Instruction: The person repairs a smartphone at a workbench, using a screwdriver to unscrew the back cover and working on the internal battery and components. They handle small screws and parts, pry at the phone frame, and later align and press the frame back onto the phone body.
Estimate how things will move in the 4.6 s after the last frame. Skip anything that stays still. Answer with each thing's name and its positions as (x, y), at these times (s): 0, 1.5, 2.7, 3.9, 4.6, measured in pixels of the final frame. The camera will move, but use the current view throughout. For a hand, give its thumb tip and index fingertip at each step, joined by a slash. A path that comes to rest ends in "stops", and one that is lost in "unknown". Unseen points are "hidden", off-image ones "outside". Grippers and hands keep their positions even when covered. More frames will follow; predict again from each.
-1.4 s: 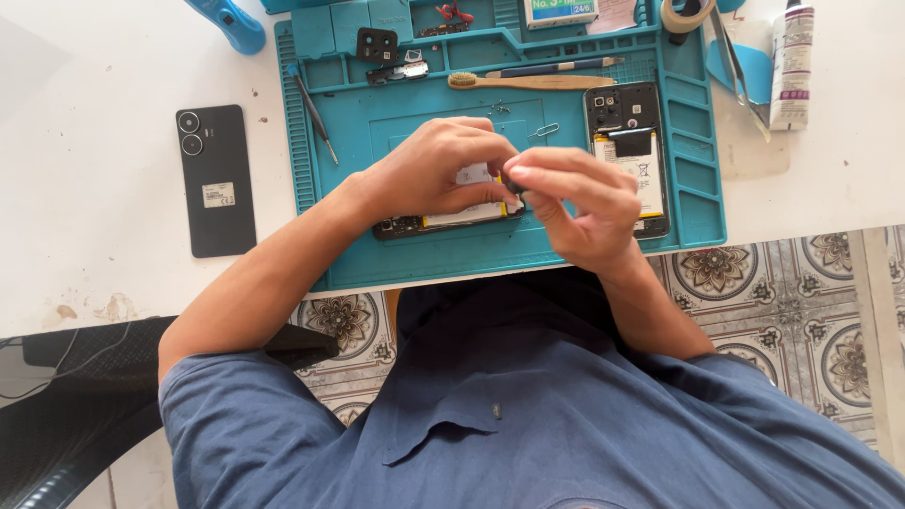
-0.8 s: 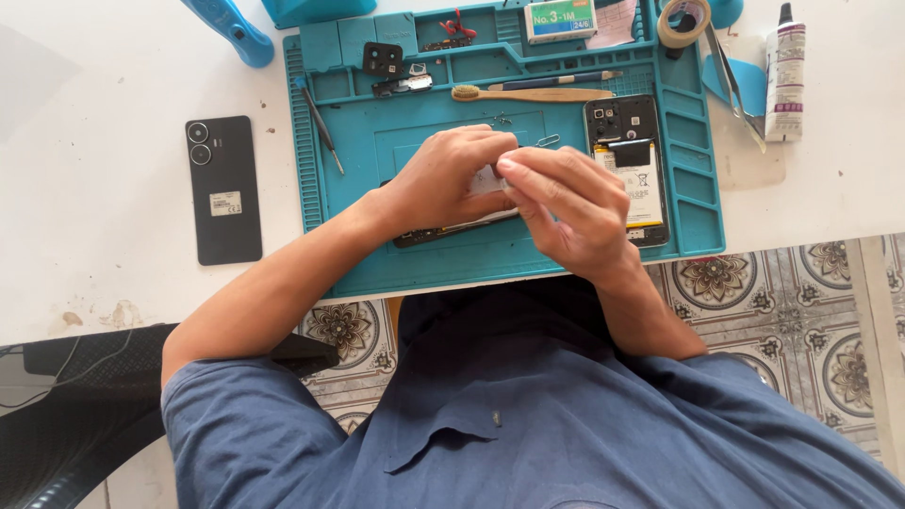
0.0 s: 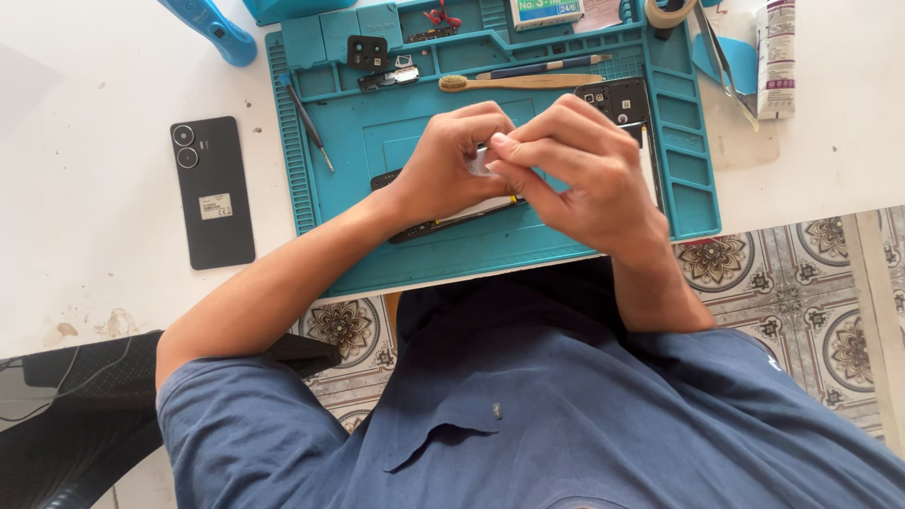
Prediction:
opened black smartphone with exposed battery: (447, 198) (451, 188) (456, 180) stops
gray metal precision screwdriver: (495, 156) (523, 157) (550, 90) (536, 119) (535, 111)
left hand: (530, 182)/(514, 151) (497, 207)/(482, 136) (457, 81)/(456, 78) (466, 88)/(456, 85) (460, 69)/(453, 71)
right hand: (497, 159)/(503, 147) (522, 139)/(538, 122) (565, 64)/(568, 50) (526, 127)/(528, 104) (530, 118)/(532, 97)

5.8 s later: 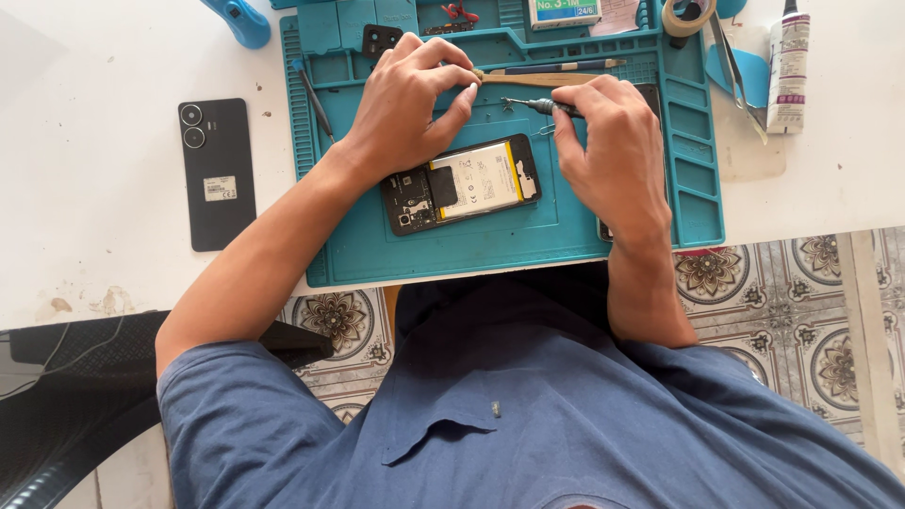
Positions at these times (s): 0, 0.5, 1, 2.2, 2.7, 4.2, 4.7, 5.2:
gray metal precision screwdriver: (557, 107) (544, 110) (547, 114) (511, 82) (515, 102) (560, 94) (547, 99) (521, 81)
bamboo toothbrush: (537, 79) (537, 79) (537, 79) (511, 21) (496, 33) stops
bunch of tiny screws: (506, 102) (493, 106) (500, 92) (455, 84) (462, 107) (508, 111) (492, 115) (466, 86)
left hand: (468, 94)/(469, 88) (465, 85)/(470, 82) (465, 86)/(470, 82) (435, 60)/(444, 55) (435, 72)/(451, 42) (438, 73)/(454, 54) (464, 95)/(463, 73) (491, 122)/(487, 69)
right hand: (558, 109)/(558, 93) (543, 110)/(544, 94) (552, 128)/(550, 99) (522, 94)/(511, 72) (541, 113)/(516, 92) (585, 91)/(566, 79) (565, 93)/(552, 84) (534, 77)/(524, 65)

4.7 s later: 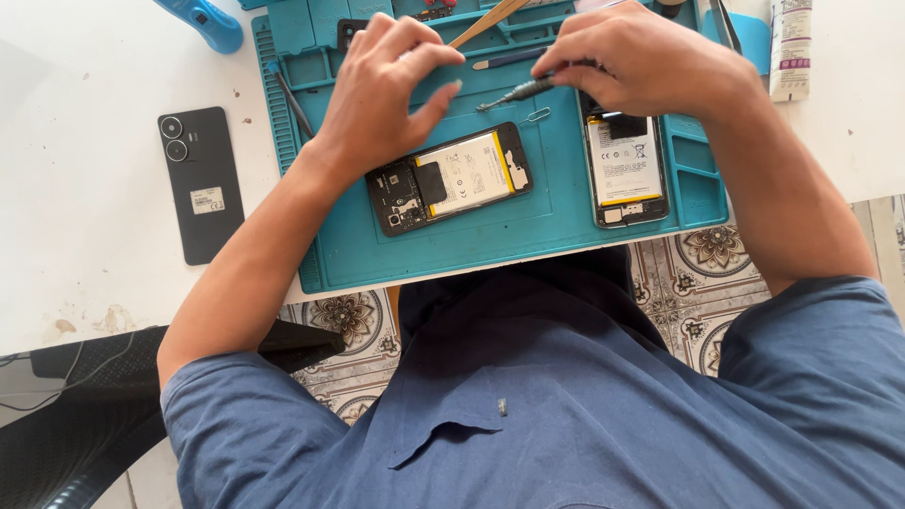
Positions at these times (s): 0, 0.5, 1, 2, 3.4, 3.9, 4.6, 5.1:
gray metal precision screwdriver: (539, 86) (509, 70) (496, 75) (502, 63) (515, 67) (522, 51) (553, 30) (560, 36)
bunch of tiny screws: (482, 107) (453, 80) (446, 84) (447, 73) stops
left hand: (452, 89)/(449, 66) (482, 114)/(474, 60) (471, 95)/(463, 81) (468, 84)/(459, 71) (436, 62)/(446, 56) (449, 75)/(448, 72) (430, 55)/(432, 49) (425, 41)/(420, 38)
right hand: (557, 79)/(543, 70) (523, 64)/(512, 52) (504, 71)/(500, 63) (519, 53)/(508, 42) (530, 51)/(526, 44) (534, 34)/(533, 32) (574, 10)/(570, 2) (510, 186)/(486, 107)

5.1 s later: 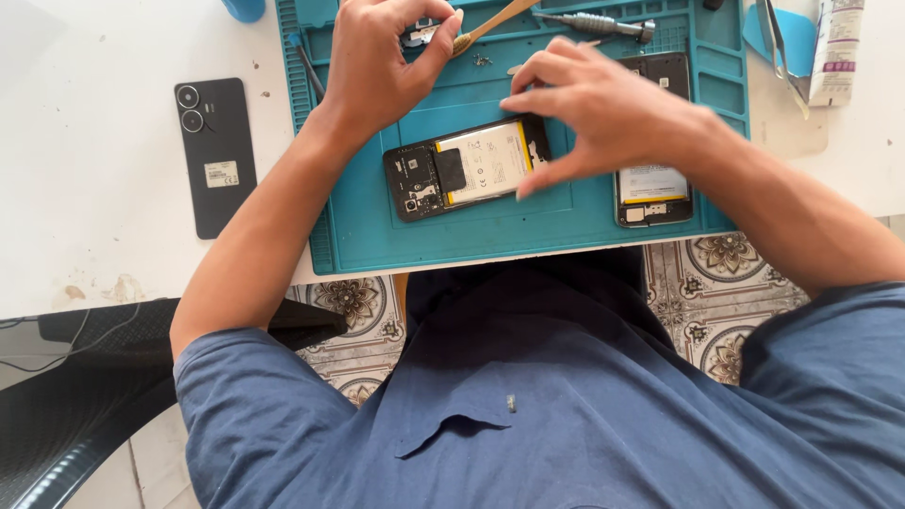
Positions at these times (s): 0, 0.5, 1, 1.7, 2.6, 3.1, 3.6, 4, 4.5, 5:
opened black smartphone with exposed battery: (467, 167) (465, 172) (484, 94) (469, 109) (462, 107) (462, 106) (464, 103) (465, 100) (462, 101) (433, 74)
blue-handled pry blade: (542, 62) (542, 62) (542, 62) (542, 62) (542, 62) (542, 62) (542, 62) (542, 62) (542, 62) (562, 50)
left hand: (453, 23)/(448, 20) (443, 21)/(436, 20) (464, 20)/(456, 14) (471, 109)/(518, 89) (460, 145)/(509, 93) (475, 139)/(518, 85) (472, 73)/(520, 81) (443, 55)/(517, 81) (437, 57)/(509, 81) (347, 27)/(481, 35)
right hand: (529, 179)/(511, 96) (513, 198)/(515, 128) (538, 112)/(546, 97) (506, 181)/(529, 159) (519, 187)/(524, 158) (523, 189)/(524, 162) (525, 191)/(520, 155) (534, 198)/(551, 156) (532, 194)/(534, 154) (557, 84)/(554, 55)

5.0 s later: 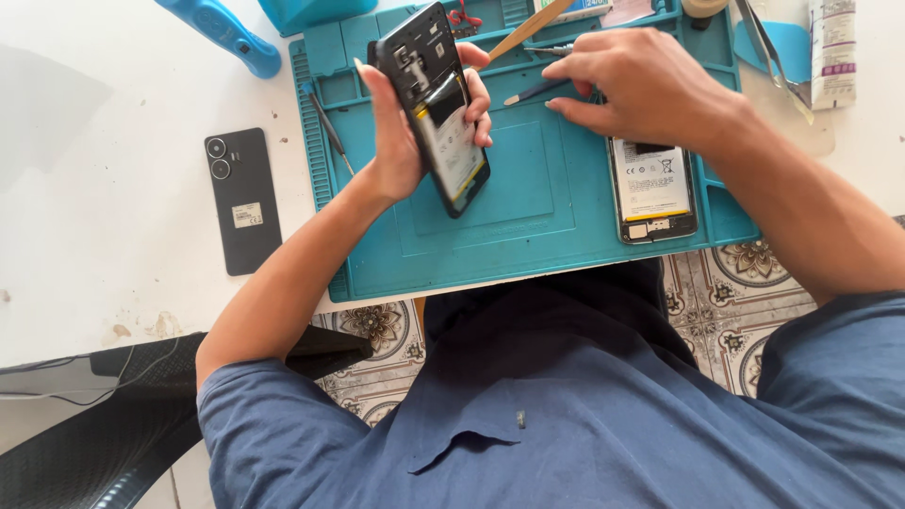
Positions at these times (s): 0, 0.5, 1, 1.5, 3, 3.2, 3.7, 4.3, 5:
opened black smartphone with exposed battery: (437, 110) (467, 104) (427, 59) (469, 91) (473, 135) (470, 136) (470, 134) (475, 129) (482, 136)
blue-handled pry blade: (549, 88) (555, 99) (577, 69) (588, 82) (544, 110) (545, 109) (548, 108) (561, 102) (568, 96)
left hand: (355, 78)/(480, 70) (449, 75)/(469, 72) (388, 18)/(464, 4) (481, 88)/(483, 52) (458, 77)/(481, 97) (454, 83)/(477, 102) (456, 83)/(481, 89) (472, 86)/(478, 98) (480, 91)/(485, 102)
right hand: (558, 107)/(553, 81) (559, 101)/(558, 86) (562, 73)/(569, 57) (555, 126)/(552, 85) (542, 117)/(514, 86) (541, 121)/(513, 88) (541, 117)/(512, 86) (550, 109)/(519, 95) (551, 105)/(525, 100)

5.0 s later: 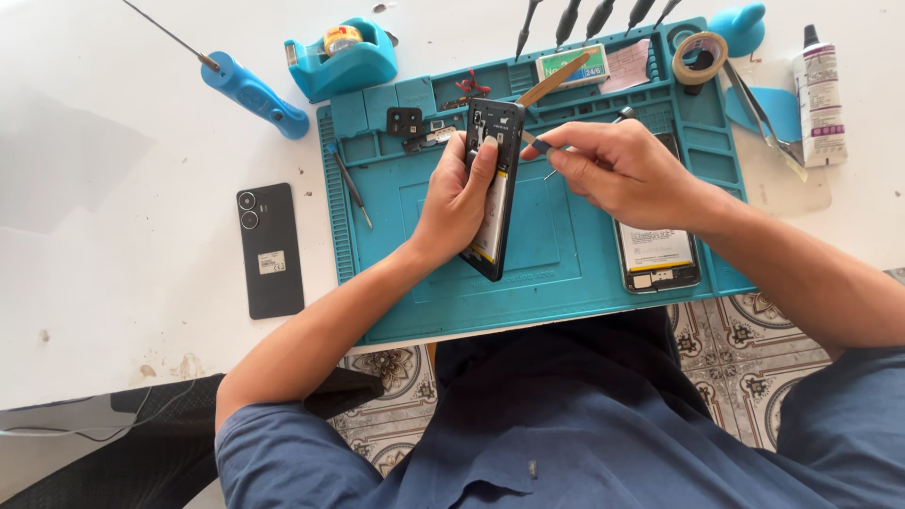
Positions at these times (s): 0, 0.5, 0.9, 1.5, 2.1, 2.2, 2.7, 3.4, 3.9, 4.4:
opened black smartphone with exposed battery: (491, 188) (492, 189) (486, 188) (481, 188) (493, 176) (493, 176) (494, 175) (488, 152) (483, 140) (474, 137)
blue-handled pry blade: (568, 160) (572, 159) (565, 172) (551, 188) (548, 175) (547, 172) (544, 161) (559, 187) (559, 183) (556, 206)
left hand: (489, 149)/(493, 157) (489, 149)/(496, 157) (479, 146)/(492, 150) (474, 148)/(486, 152) (498, 167)/(490, 140) (505, 170)/(490, 140) (514, 190)/(501, 142) (506, 172)/(491, 119) (512, 185)/(484, 129) (497, 168)/(478, 119)
right hand: (554, 162)/(530, 157) (552, 159)/(526, 124) (535, 177)/(515, 135) (518, 217)/(504, 147) (517, 279)/(526, 114) (520, 277)/(523, 124) (526, 274)/(528, 157) (524, 259)/(534, 183) (527, 259)/(540, 184) (520, 241)/(565, 220)

